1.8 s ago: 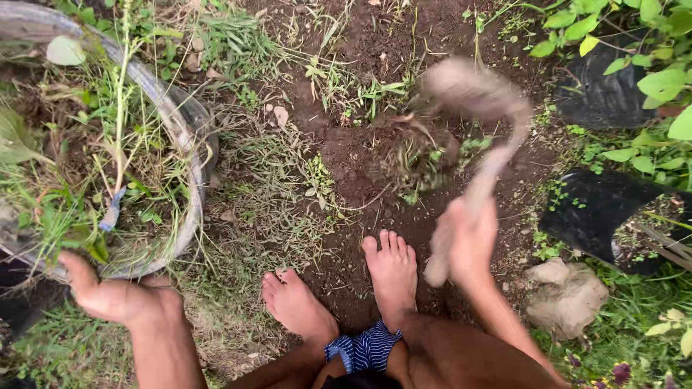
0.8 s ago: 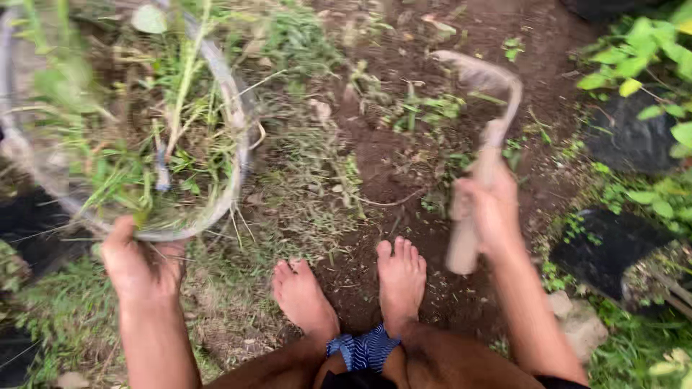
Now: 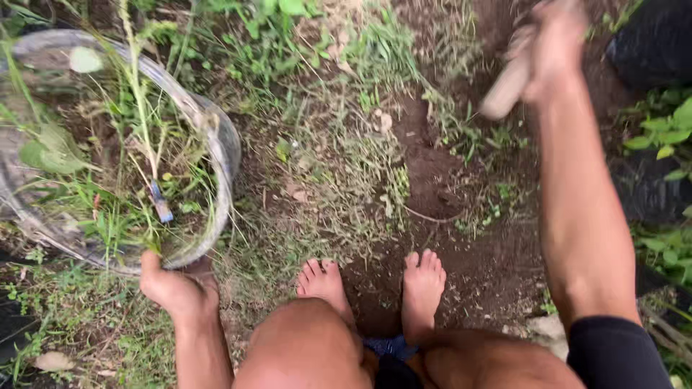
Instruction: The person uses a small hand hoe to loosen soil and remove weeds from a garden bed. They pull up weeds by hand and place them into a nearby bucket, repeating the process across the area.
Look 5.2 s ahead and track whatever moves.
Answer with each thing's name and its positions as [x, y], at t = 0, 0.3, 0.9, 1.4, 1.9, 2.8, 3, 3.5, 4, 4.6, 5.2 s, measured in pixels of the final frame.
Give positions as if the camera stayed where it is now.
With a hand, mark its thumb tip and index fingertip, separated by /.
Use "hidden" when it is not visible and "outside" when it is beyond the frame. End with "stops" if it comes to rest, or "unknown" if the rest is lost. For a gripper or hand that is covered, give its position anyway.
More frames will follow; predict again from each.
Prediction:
small hand hoe with wooden handle: [521, 65] [543, 59] outside outside outside outside outside outside outside outside [359, 30]
right hand: [534, 8]/[529, 20] [525, 77]/[525, 86] outside outside outside [450, 3]/[456, 14] outside outside outside [423, 30]/[429, 40] [357, 63]/[363, 75]

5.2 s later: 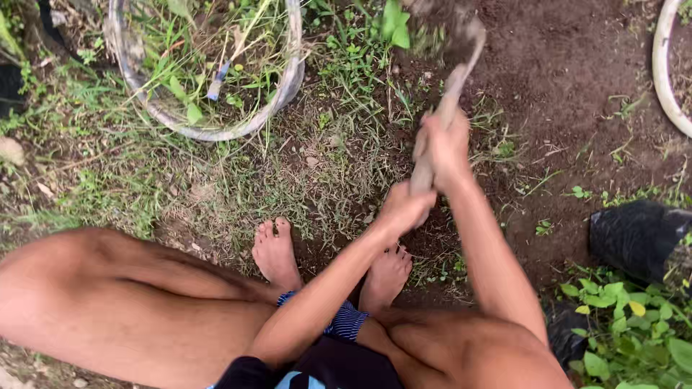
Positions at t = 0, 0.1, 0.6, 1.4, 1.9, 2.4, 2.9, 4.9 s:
small hand hoe with wooden handle: [449, 103] [402, 157] [397, 96] [399, 192] [596, 109] [581, 196] stops
bunch of weeds with dry stalks: hidden hidden hidden hidden [459, 172] [445, 189] [598, 213] hidden
left hand: [435, 204]/[429, 211] [416, 247]/[415, 252] [417, 187]/[414, 192] [438, 291]/[434, 259] [377, 197]/[356, 161] [365, 177]/[362, 164] [362, 160]/[331, 131] [378, 204]/[396, 185]
right hand: [427, 118]/[424, 129] [393, 174]/[393, 169] [395, 114]/[401, 105] [393, 217]/[400, 195] [571, 111]/[602, 82] [455, 185]/[448, 174] [659, 205]/[624, 173] [420, 149]/[460, 106]

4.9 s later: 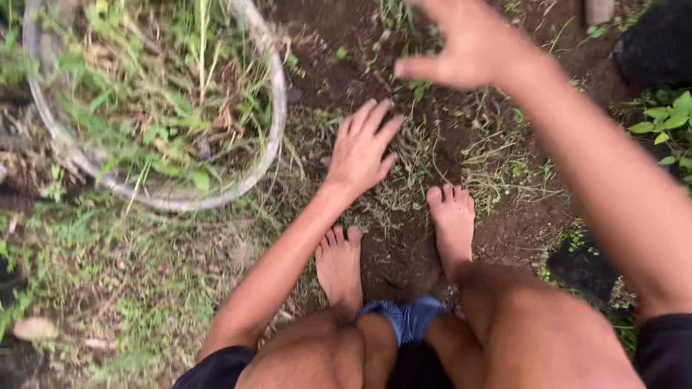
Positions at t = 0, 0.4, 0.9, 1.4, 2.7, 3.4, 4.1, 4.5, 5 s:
green leafy weed sprig: hidden [448, 136] [485, 81] hidden hidden hidden hidden hidden hidden
handful of green weeds: hidden hidden hidden [423, 46] hidden [436, 8] hidden hidden hidden
left hand: [389, 153]/[396, 124] [378, 159]/[375, 160] [340, 189]/[337, 201] [302, 201]/[303, 208] [313, 205]/[313, 216] [307, 188]/[315, 193] [132, 106]/[109, 91] [294, 215]/[279, 200] [358, 217]/[356, 202]
right hand: [402, 70]/[415, 3] [442, 144]/[435, 140] [464, 93]/[458, 86] [401, 117]/[381, 115] unknown

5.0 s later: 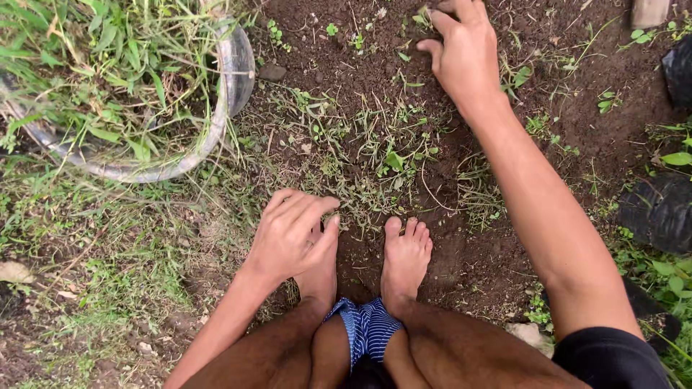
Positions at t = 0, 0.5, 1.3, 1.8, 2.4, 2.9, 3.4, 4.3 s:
small weed clump with soil: hidden hidden hidden hidden [489, 98] [390, 131] hidden hidden
left hand: [333, 219]/[333, 202] [334, 216]/[333, 198] [325, 179]/[326, 171] [332, 182]/[331, 174] [385, 189]/[373, 140] [357, 168]/[366, 143] unknown
right hand: [430, 47]/[434, 18] [427, 57]/[426, 41] [360, 220]/[362, 176] [404, 170]/[423, 124] [487, 113]/[467, 90] [397, 169]/[398, 146] [468, 87]/[467, 85] [466, 157]/[470, 155]

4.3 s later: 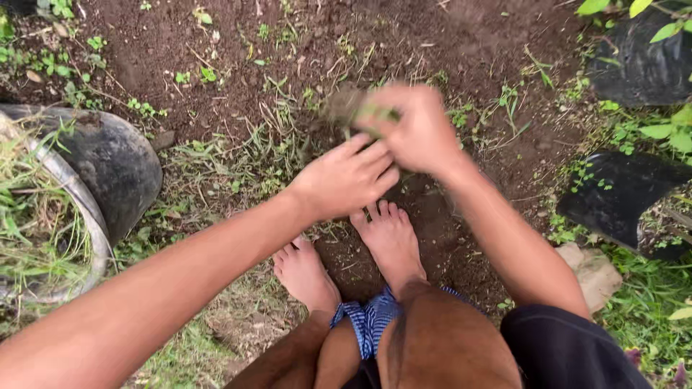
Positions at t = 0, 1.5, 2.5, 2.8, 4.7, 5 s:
bunch of grassy weeds with roots: [362, 110] [256, 87] [221, 120] [231, 132] [228, 129] [217, 124]
left hand: [371, 185]/[386, 164] [268, 106]/[273, 87] [236, 133]/[242, 125] [244, 146]/[249, 142] [241, 144]/[248, 134] [230, 139]/[239, 130]
right hand: [373, 102]/[380, 97] [342, 106]/[390, 47] [394, 78]/[424, 12] [455, 107]/[465, 72] [338, 71]/[347, 44] unknown

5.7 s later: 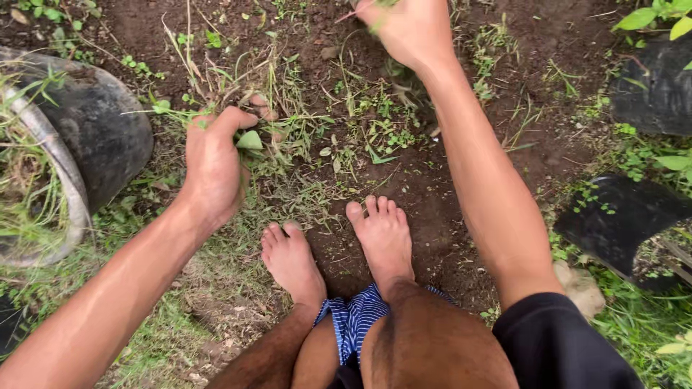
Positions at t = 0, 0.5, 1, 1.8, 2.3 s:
bunch of grassy weeds with roots: [236, 97] [146, 82] hidden hidden hidden
tuft of grassy weeds: hidden [453, 85] [453, 85] [447, 104] [493, 67]
left hand: [246, 121]/[260, 120] [172, 115]/[188, 83] [294, 245]/[287, 234] [311, 230]/[308, 207] [312, 230]/[309, 208]

